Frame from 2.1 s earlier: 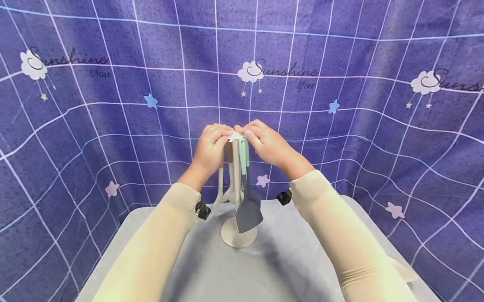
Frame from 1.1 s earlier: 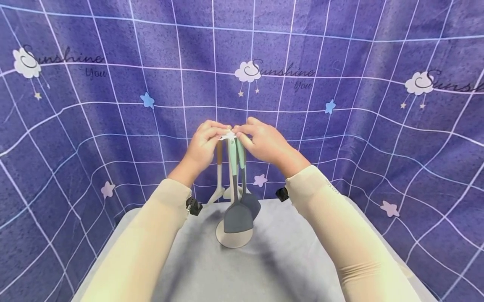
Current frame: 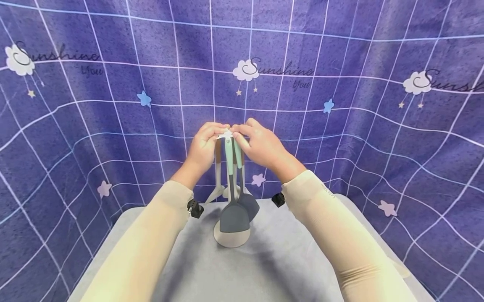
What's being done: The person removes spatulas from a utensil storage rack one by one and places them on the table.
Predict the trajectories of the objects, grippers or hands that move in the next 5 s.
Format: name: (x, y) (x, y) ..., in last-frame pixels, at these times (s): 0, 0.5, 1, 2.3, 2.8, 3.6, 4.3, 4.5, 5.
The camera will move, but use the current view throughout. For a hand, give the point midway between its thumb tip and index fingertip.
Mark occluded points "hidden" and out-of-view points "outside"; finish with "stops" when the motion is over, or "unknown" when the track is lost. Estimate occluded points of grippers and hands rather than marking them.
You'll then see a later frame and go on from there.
gray spatula with mint handle: (231, 188) (231, 188) (232, 187) (226, 188) (226, 188) (227, 190) (247, 170) (256, 164) (287, 159)
right hand: (227, 132) (239, 143) (225, 159) (219, 163) (218, 163) (220, 165) (243, 142) (253, 135) (282, 126)

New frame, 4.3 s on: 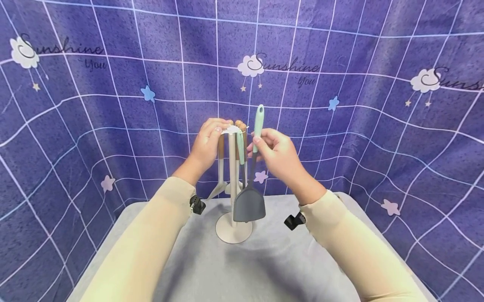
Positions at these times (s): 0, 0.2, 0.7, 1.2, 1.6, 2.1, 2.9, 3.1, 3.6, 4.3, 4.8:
gray spatula with mint handle: (253, 167) (263, 160) (293, 156) (304, 175) (303, 192) (304, 207) (306, 225) (305, 229) (302, 232) (302, 233) (314, 240)
right hand: (247, 139) (257, 131) (287, 123) (297, 142) (295, 161) (293, 178) (294, 200) (292, 206) (293, 210) (294, 215) (289, 199)

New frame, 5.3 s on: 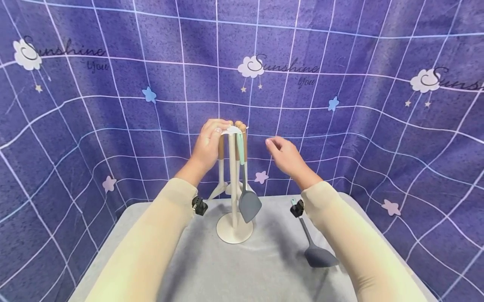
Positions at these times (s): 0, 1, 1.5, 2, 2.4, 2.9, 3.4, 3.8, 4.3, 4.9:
left hand: (220, 128) (219, 128) (220, 128) (221, 129) (220, 129) (232, 133) (230, 132) (229, 133) (225, 132) (222, 131)
right hand: (261, 143) (232, 125) (233, 126) (234, 127) stops

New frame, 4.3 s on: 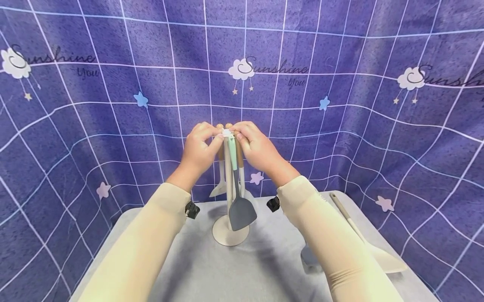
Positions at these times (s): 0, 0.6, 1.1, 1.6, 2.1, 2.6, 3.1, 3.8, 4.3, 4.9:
gray spatula with mint handle: (237, 185) (237, 185) (237, 185) (237, 185) (237, 185) (227, 186) (224, 187) stops
right hand: (229, 133) (226, 132) (226, 132) (225, 131) (233, 145) (224, 164) (220, 166) stops

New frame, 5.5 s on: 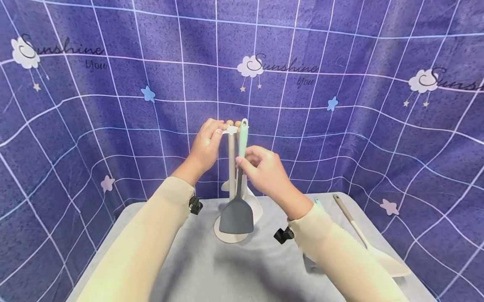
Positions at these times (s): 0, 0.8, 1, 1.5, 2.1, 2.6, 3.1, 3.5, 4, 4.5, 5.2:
gray spatula with mint handle: (240, 180) (277, 159) (281, 164) (280, 191) (275, 221) (274, 231) stops
right hand: (232, 159) (270, 133) (275, 139) (271, 169) (264, 201) (266, 213) (265, 218) (265, 221) (266, 219) (258, 178) (237, 122)

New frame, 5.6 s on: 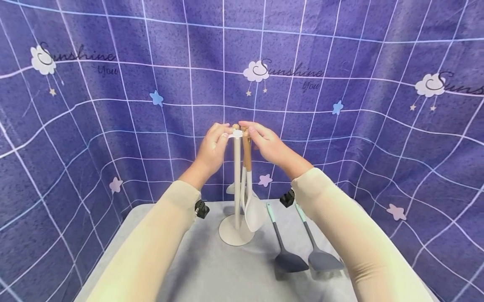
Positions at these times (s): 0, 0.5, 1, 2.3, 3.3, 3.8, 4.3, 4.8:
right hand: (239, 126) (238, 130) (239, 131) (241, 133) (239, 133) (238, 134) (237, 120) (230, 118)

